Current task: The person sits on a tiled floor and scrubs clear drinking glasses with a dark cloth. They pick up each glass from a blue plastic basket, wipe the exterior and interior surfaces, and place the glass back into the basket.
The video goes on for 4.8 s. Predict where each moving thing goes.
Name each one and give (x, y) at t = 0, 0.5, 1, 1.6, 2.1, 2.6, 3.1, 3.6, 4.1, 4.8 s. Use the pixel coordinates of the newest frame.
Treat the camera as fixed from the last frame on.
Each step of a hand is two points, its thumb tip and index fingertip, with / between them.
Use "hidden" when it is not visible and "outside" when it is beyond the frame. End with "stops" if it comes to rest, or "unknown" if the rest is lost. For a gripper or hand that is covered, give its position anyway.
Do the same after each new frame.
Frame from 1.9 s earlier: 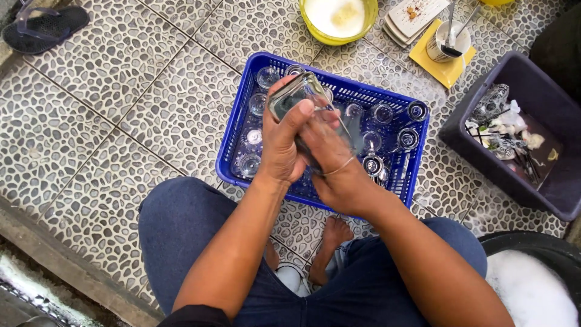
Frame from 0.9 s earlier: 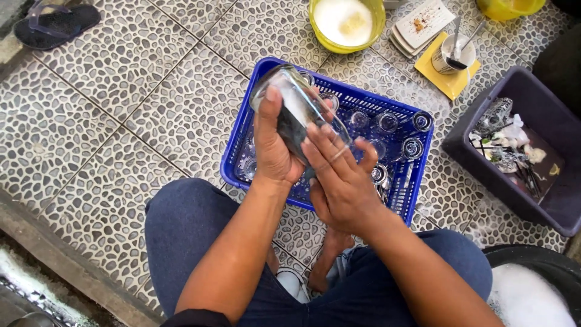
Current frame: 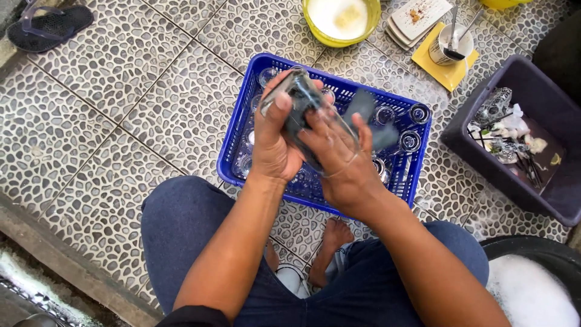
clear drinking glass: (310, 123) (314, 123) (318, 121) (282, 105) (305, 118) (303, 130) (306, 118) (305, 123) (314, 136) hidden
dark grey-green cloth: (327, 123) (306, 127) (312, 158) (335, 176) (331, 114) (312, 116) (304, 129) (340, 120) (338, 145) (311, 111)
left hand: (285, 95)/(292, 72) (285, 88)/(291, 77) (302, 88)/(299, 86) (241, 76)/(267, 73) (306, 92)/(300, 87) (298, 89)/(311, 101) (278, 77)/(295, 98) (269, 67)/(297, 83) (295, 97)/(312, 81) (311, 95)/(303, 84)
right hand: (321, 157)/(301, 135) (326, 162)/(302, 135) (314, 156)/(295, 128) (372, 172)/(356, 133) (321, 154)/(321, 111) (305, 157)/(304, 122) (305, 171)/(299, 146) (342, 153)/(339, 129) (355, 113)/(346, 124) (324, 182)/(307, 140)

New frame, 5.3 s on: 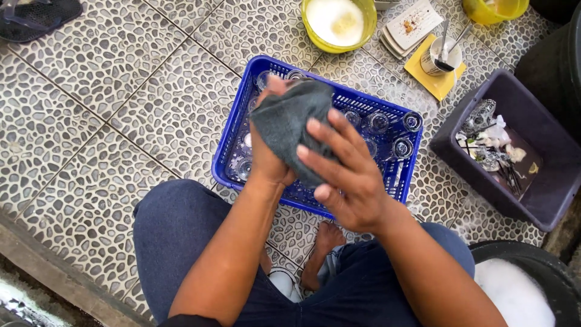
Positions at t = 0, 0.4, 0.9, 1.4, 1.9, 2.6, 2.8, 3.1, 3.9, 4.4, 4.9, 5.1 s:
clear drinking glass: hidden (305, 130) (320, 156) (293, 122) (363, 129) (311, 93) (323, 93) (324, 105) (319, 121) (308, 103) (286, 103) (303, 105)
dark grey-green cloth: (295, 123) (327, 109) (333, 92) (325, 134) (375, 119) (342, 112) (351, 109) (355, 95) (364, 105) (333, 133) (327, 131) (345, 112)
left hand: (290, 95)/(306, 91) (267, 77)/(296, 87) (301, 95)/(309, 101) (222, 103)/(259, 94) (336, 138)/(343, 109) (312, 103)/(300, 85) (319, 103)/(317, 82) (322, 116)/(314, 95) (321, 115)/(329, 101) (297, 96)/(312, 91) (272, 89)/(281, 81) (306, 103)/(306, 89)
right hand: (320, 191)/(303, 152) (347, 143)/(319, 128) (333, 137)/(315, 106) (300, 182)/(327, 120) (376, 119)/(380, 91) (311, 176)/(320, 126) (328, 160)/(325, 110) (350, 132)/(362, 88) (345, 155)/(334, 109) (307, 176)/(303, 146) (316, 173)/(316, 136) (331, 154)/(326, 112)

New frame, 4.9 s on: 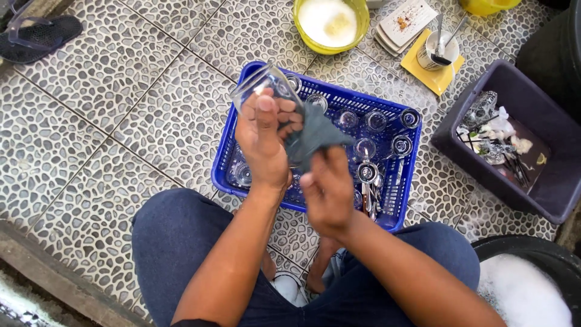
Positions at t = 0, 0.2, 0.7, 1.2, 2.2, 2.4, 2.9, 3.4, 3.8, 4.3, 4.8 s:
clear drinking glass: (274, 109) (290, 110) (301, 120) (291, 135) (297, 137) (289, 133) (278, 122) (301, 138) (302, 121) (341, 127) (322, 96)
dark grey-green cloth: (314, 134) (330, 114) (316, 149) (318, 119) (315, 134) (299, 164) (343, 156) (312, 141) (314, 160) (367, 112) (346, 108)
left hand: (257, 96)/(269, 87) (291, 108)/(293, 94) (279, 120)/(263, 81) (294, 136)/(287, 90) (283, 130)/(277, 90) (265, 121)/(264, 83) (234, 104)/(239, 77) (278, 123)/(287, 88) (270, 108)/(265, 82) (341, 161)/(326, 113) (323, 126)/(303, 95)
right hand: (306, 177)/(304, 140) (319, 157)/(312, 116) (321, 155)/(332, 122) (322, 144)/(303, 103) (339, 134)/(310, 109) (329, 124)/(300, 121) (389, 127)/(362, 128) (309, 148)/(298, 123) (335, 131)/(326, 111) (376, 111)/(374, 89) (344, 135)/(364, 94)

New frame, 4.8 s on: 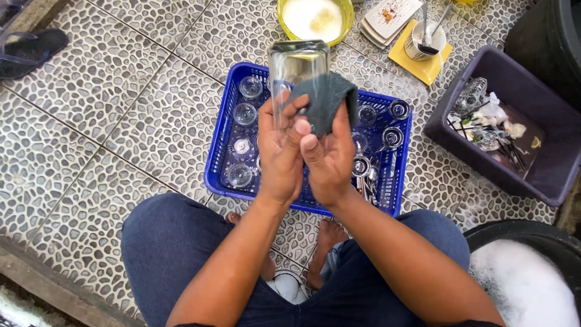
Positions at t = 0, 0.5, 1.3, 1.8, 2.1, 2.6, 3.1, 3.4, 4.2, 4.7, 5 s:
clear drinking glass: (300, 91) (310, 88) (311, 138) (302, 126) (303, 110) (292, 106) (286, 112) (298, 96) (282, 104) (273, 107) (272, 108)
dark grey-green cloth: (325, 102) (330, 99) (313, 146) (325, 133) (319, 151) (322, 139) (351, 128) (309, 139) (366, 115) (357, 120) (354, 109)
left hand: (303, 121)/(283, 92) (301, 132)/(285, 93) (313, 147)/(295, 87) (296, 105)/(283, 103) (296, 102)/(275, 95) (279, 96)/(261, 89) (242, 88)/(269, 103) (245, 99)/(274, 93) (290, 107)/(268, 81) (285, 114)/(271, 86) (288, 118)/(274, 93)
right hand: (324, 128)/(343, 86) (312, 120)/(343, 76) (314, 168)/(309, 116) (318, 105)/(319, 102) (324, 97)/(322, 108) (328, 115)/(339, 102) (341, 134)/(335, 111) (314, 139)/(310, 110) (384, 100)/(384, 84) (375, 93)/(368, 78) (371, 93)/(366, 80)

